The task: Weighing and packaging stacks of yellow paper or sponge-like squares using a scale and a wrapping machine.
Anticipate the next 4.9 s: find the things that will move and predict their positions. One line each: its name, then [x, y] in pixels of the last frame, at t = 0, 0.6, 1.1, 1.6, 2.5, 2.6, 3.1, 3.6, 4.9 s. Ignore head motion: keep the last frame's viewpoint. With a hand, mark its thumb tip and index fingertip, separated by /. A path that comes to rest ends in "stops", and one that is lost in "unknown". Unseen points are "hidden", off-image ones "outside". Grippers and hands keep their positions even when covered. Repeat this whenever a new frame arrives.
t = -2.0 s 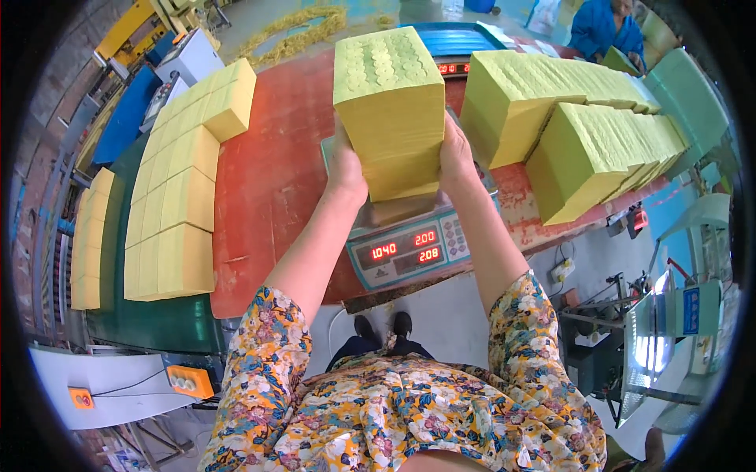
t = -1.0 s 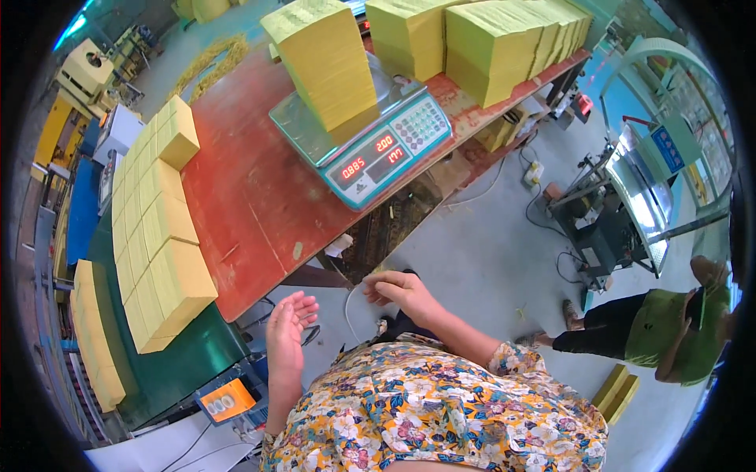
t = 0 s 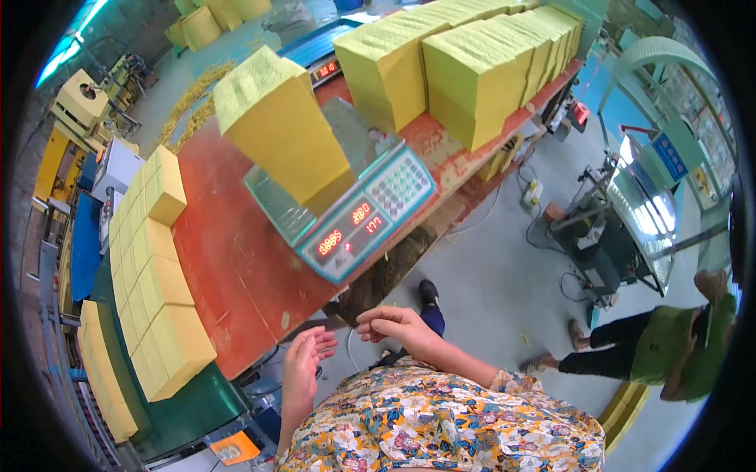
thin bunch of yellow embossed sheets: hidden [275, 76] [275, 76] [289, 75] [273, 66] [245, 77] [243, 269] [231, 234] [200, 78]
left hand: [308, 337]/[321, 330] [242, 272]/[253, 268] [214, 115]/[220, 114] [306, 89]/[297, 82] [261, 71]/[261, 75] [232, 80]/[236, 84] [231, 287]/[230, 289] [202, 273]/[207, 255] [157, 88]/[172, 84]
right hand: [374, 323]/[361, 320] [439, 144]/[421, 151] [420, 145]/[400, 162] [399, 180]/[382, 191] [401, 199]/[382, 206] [374, 209]/[357, 215] [267, 246]/[253, 267] [260, 240]/[246, 227] [248, 52]/[250, 25]

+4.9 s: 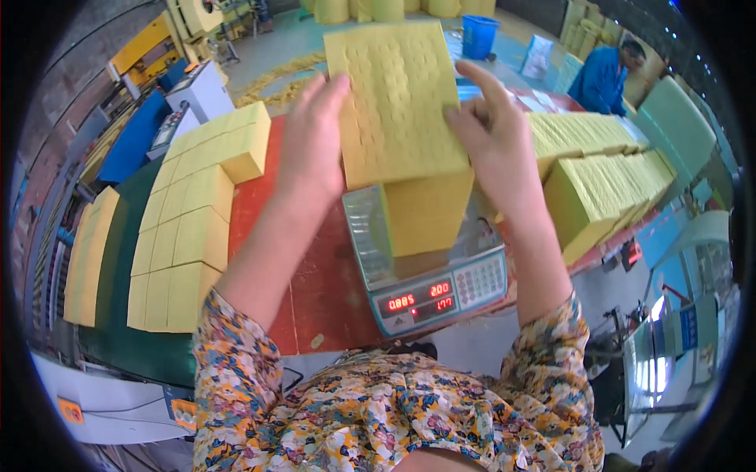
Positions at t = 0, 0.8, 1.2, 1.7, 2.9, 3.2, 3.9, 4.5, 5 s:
thin bunch of yellow embossed sheets: [396, 104] [421, 124] [425, 130] [431, 133] hidden hidden [445, 137] [442, 120] [494, 242]
left hand: [342, 78]/[351, 79] [374, 106]/[371, 119] [374, 112]/[365, 125] [379, 116]/[374, 130] [265, 322]/[277, 321] [237, 357]/[248, 356] [395, 215]/[400, 199] [415, 163]/[415, 157] [475, 313]/[467, 288]
right hand: [456, 114]/[463, 82] [456, 121]/[448, 114] [455, 126]/[449, 113] [461, 134]/[460, 116] [522, 311]/[516, 291] [516, 353]/[515, 332] [509, 312]/[501, 301] [506, 261]/[496, 254] [504, 289]/[496, 257]

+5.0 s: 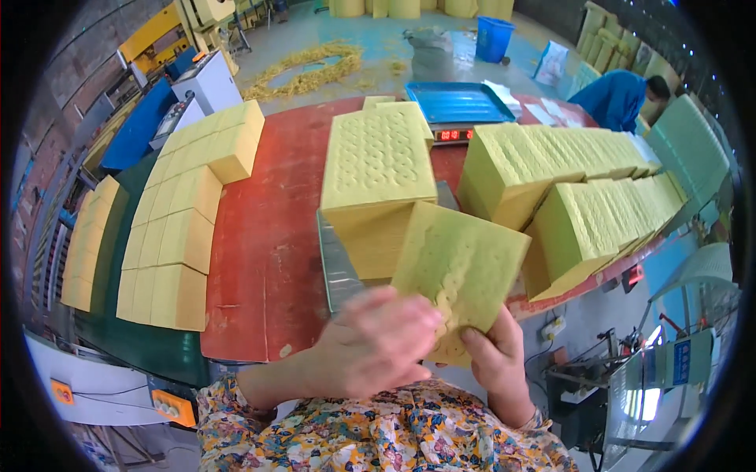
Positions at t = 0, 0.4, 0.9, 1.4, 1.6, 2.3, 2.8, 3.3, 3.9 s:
tall stack of yellow embossed paper: [376, 189] [376, 189] [376, 189] [376, 189] [376, 189] [376, 189] [376, 189] [376, 189] [376, 240]
thin bunch of yellow embossed sheets: [458, 281] [261, 223] [392, 95] [406, 113] [431, 102] hidden hidden [426, 128] hidden
left hand: [416, 365]/[407, 340] [250, 229]/[255, 220] [375, 90]/[381, 89] [399, 104]/[398, 104] [414, 95]/[415, 95] [384, 149]/[385, 145] [282, 179]/[292, 179] [298, 142]/[327, 152] [313, 193]/[334, 200]
right hand: [462, 336]/[459, 297] [346, 335]/[338, 286] [383, 333]/[389, 316] [386, 335]/[389, 315] [390, 336]/[393, 315] [386, 333]/[387, 315] [464, 337]/[458, 323] [457, 240]/[453, 224] [407, 316]/[408, 298]

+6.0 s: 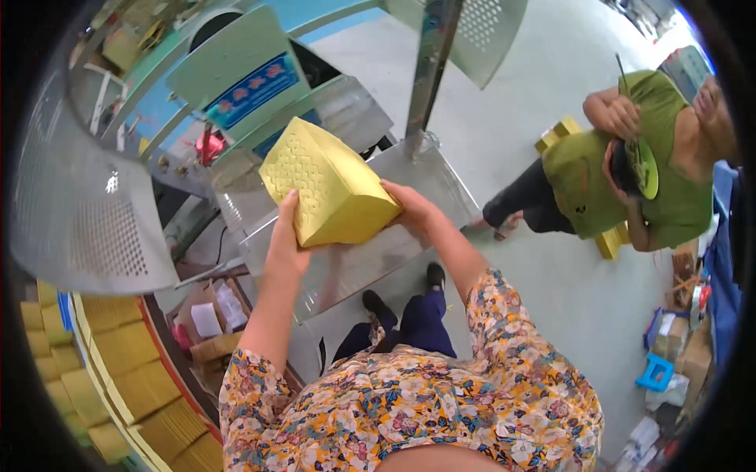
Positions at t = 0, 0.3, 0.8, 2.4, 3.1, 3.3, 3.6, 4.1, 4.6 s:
tall stack of yellow embossed paper: [327, 185] [361, 165] [371, 173] stops
left hand: [297, 193]/[310, 188] [337, 174]/[341, 173] [287, 229]/[289, 214] [411, 306]/[393, 293] [369, 437]/[361, 423] [319, 426]/[313, 418] [249, 374]/[246, 371] [226, 318]/[211, 315] [225, 319]/[219, 319]
right hand: [387, 185]/[371, 193] [410, 188]/[407, 190] [446, 199]/[441, 189] [439, 299]/[432, 297] [399, 438]/[392, 439] [359, 445]/[354, 445] [264, 376]/[265, 374] [243, 331]/[244, 328] [223, 305]/[221, 300]

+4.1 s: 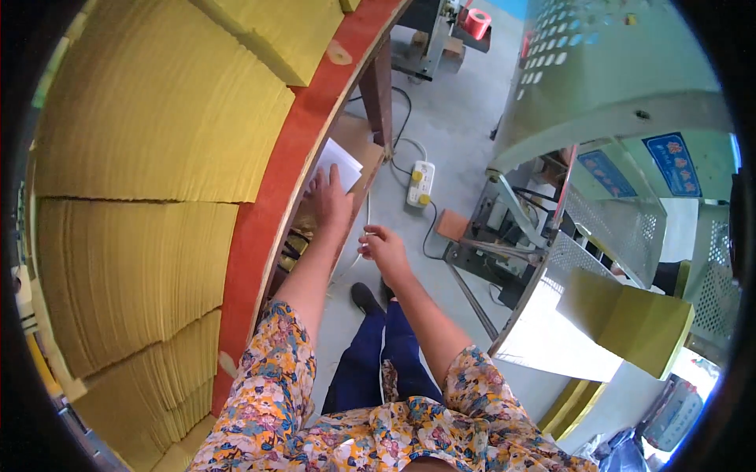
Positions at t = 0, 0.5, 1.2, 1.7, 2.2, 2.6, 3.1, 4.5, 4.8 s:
white paper sheet: hidden hidden hidden hidden hidden hidden hidden [401, 322] [465, 377]
white paper sheet: hidden hidden hidden hidden hidden hidden hidden [419, 337] [527, 383]
left hand: [351, 191]/[338, 169] [350, 191]/[340, 180] [327, 174]/[335, 174] [334, 184]/[328, 172] [338, 167]/[343, 173] [338, 166]/[341, 173] [339, 171]/[342, 175] [377, 354]/[384, 288] [446, 381]/[476, 358]
right hand: [367, 237]/[364, 228] [371, 180]/[369, 169] [352, 185]/[343, 180] [376, 183]/[373, 175] [361, 187]/[353, 176] [359, 190]/[350, 180] [360, 187]/[353, 177] [444, 335]/[424, 322] [535, 397]/[530, 397]

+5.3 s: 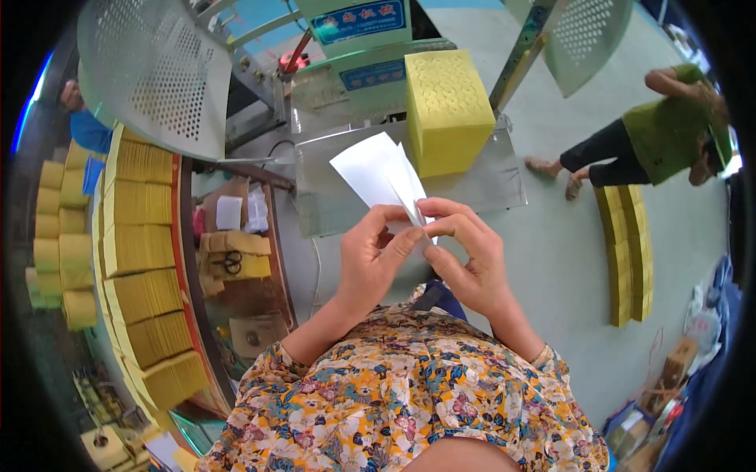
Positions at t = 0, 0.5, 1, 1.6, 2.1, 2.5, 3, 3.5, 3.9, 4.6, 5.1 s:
tall stack of yellow embossed paper: [448, 112] [448, 112] [448, 112] [448, 112] [448, 112] [448, 112] [464, 109] [450, 118] [449, 128] [420, 193] [384, 176]
white paper sheet: [370, 173] [361, 148] [443, 69] [436, 91] [438, 91] [438, 92] [445, 91] [441, 102] [443, 107] [420, 176] [334, 167]
white paper sheet: [408, 189] [428, 183] [481, 198] [486, 199] [486, 199] [486, 199] [509, 188] hidden hidden hidden [443, 222]
left hand: [415, 230]/[410, 218] [380, 187]/[379, 185] [428, 69]/[419, 39] [422, 103]/[413, 67] [425, 105]/[419, 69] [425, 107]/[409, 74] [447, 79]/[438, 57] [455, 92]/[442, 71] [461, 98]/[449, 79] [443, 184]/[447, 150] [335, 160]/[342, 138]
right hand: [427, 245]/[431, 232] [468, 202]/[473, 200] [503, 201]/[505, 202] [505, 197]/[507, 197] [505, 195]/[505, 196] [505, 194]/[504, 194] [515, 186]/[511, 180] [471, 145]/[464, 139] [467, 151]/[467, 153] [408, 188]/[401, 186] [463, 208]/[449, 202]

